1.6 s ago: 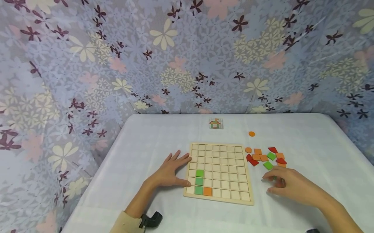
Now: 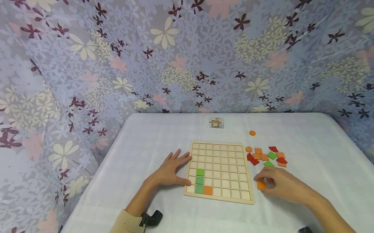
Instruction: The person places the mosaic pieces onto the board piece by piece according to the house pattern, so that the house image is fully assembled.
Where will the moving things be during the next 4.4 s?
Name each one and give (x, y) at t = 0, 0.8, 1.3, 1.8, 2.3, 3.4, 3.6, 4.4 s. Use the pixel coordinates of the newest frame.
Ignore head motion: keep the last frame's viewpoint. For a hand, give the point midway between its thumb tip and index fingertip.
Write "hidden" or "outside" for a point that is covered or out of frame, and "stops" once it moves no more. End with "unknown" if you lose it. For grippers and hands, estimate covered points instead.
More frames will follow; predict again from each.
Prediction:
orange square tile: (261, 185) (253, 185) (242, 188) (233, 190) (227, 190) (218, 191) stops
right hand: (261, 184) (253, 186) (241, 189) (234, 190) (227, 190) (219, 191) (222, 188) (247, 182)

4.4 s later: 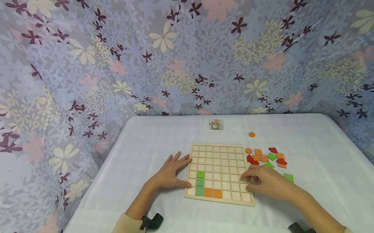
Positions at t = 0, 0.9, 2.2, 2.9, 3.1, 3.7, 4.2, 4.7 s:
teal green square tile: hidden (274, 176) (256, 178) (243, 182) (240, 184) (235, 187) (229, 193) (227, 194)
right hand: (247, 183) (275, 178) (260, 179) (247, 182) (244, 184) (239, 187) (233, 192) (231, 194)

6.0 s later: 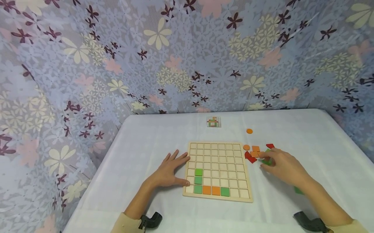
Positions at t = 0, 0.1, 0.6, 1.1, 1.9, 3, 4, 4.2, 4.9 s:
light green square tile: (266, 162) (266, 162) (266, 162) (261, 166) (249, 172) (237, 177) (225, 181) stops
right hand: (263, 161) (264, 161) (266, 161) (261, 165) (250, 172) (238, 178) (225, 181) stops

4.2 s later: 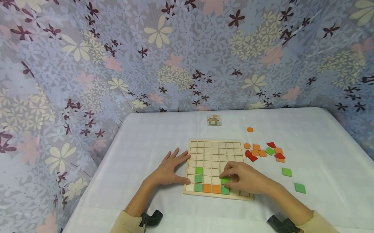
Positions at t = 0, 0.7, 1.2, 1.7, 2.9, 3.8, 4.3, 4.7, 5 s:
light green square tile: (270, 151) (270, 151) (270, 151) hidden (270, 152) (266, 151) (258, 155) (253, 156) (249, 158)
right hand: (225, 181) (225, 181) (240, 166) (257, 156) (272, 152) (269, 151) (261, 154) (256, 156) (250, 157)

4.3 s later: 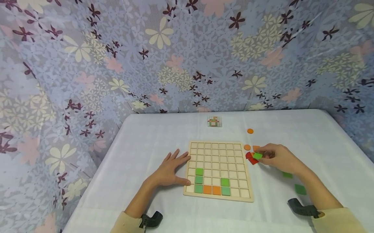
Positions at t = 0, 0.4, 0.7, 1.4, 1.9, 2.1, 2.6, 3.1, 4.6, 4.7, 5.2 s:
light green square tile: (258, 156) (254, 157) (249, 159) (237, 166) (233, 169) (231, 170) (225, 173) stops
right hand: (261, 155) (256, 157) (251, 158) (240, 165) (235, 168) (233, 169) (228, 172) (228, 172) (257, 154) (259, 153) (265, 154)

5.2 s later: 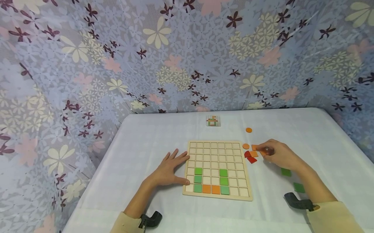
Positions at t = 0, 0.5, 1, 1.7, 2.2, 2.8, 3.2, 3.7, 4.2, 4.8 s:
orange square tile: (263, 153) (264, 154) (263, 154) (258, 154) (251, 156) (242, 158) (236, 159) (231, 162) (227, 163) (225, 164)
right hand: (263, 152) (265, 154) (264, 154) (260, 153) (252, 156) (243, 158) (237, 159) (232, 161) (228, 163) (227, 165)

